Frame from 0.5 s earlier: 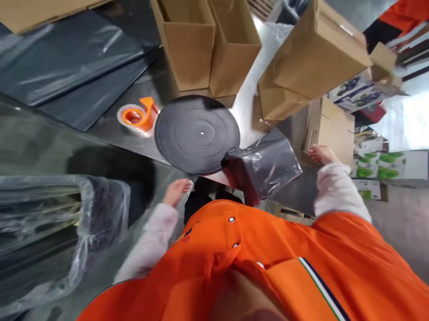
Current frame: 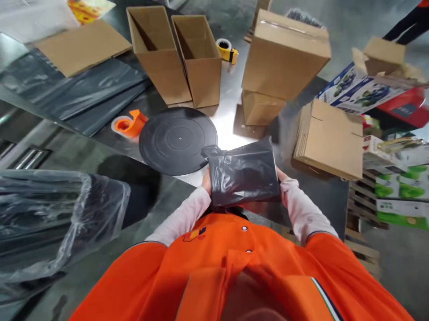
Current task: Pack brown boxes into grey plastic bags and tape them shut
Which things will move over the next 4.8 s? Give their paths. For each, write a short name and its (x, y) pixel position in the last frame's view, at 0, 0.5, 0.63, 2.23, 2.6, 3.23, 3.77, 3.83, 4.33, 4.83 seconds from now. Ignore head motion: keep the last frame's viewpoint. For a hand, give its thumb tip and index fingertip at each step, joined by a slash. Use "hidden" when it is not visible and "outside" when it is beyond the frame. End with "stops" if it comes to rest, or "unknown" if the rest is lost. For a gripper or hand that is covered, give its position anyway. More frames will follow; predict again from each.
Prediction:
box in grey plastic bag: (246, 178) (253, 188) (258, 187) (253, 185) (257, 190) (251, 187) (268, 191) stops
orange tape dispenser: (129, 125) (129, 125) (129, 125) (129, 125) (129, 127) (196, 102) (251, 178) (251, 178) (263, 167) (255, 172)

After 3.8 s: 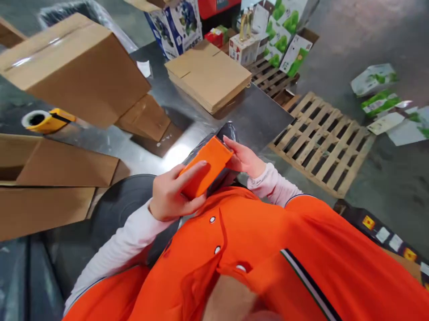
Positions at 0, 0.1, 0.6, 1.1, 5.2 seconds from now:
box in grey plastic bag: (218, 160) (220, 161) (221, 162) (221, 162) (198, 174)
orange tape dispenser: (204, 168) (206, 167) (203, 150) (207, 157) (170, 215)
left hand: (202, 189)/(206, 164) (204, 188)/(207, 163) (204, 165)/(203, 145) (213, 159)/(210, 148) (174, 223)/(166, 220)
right hand: (216, 134)/(214, 147) (216, 137)/(216, 148) (238, 111)/(243, 116) (225, 135)/(232, 136) unknown

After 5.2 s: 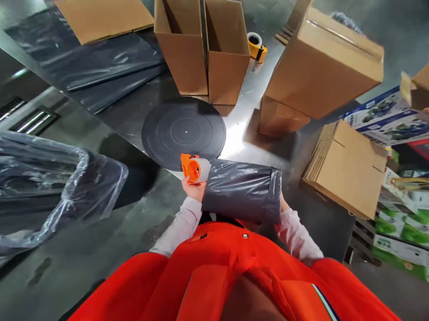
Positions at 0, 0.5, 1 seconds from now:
box in grey plastic bag: (243, 190) (200, 163) (151, 131)
orange tape dispenser: (195, 169) (166, 127) (134, 81)

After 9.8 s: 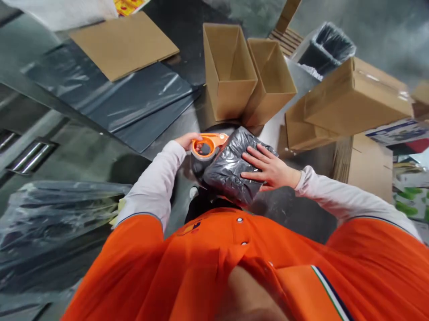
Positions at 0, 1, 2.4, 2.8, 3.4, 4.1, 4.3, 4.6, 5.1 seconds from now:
box in grey plastic bag: (238, 167) hidden (213, 130) (134, 47) (187, 41) (195, 27) stops
orange tape dispenser: (208, 145) (229, 183) (165, 146) stops
round black turntable: (211, 160) hidden (233, 175) (233, 175) (233, 175) (229, 172) (224, 166) (219, 159) (219, 154)
left hand: (198, 140)/(203, 141) (221, 189)/(219, 174) unknown

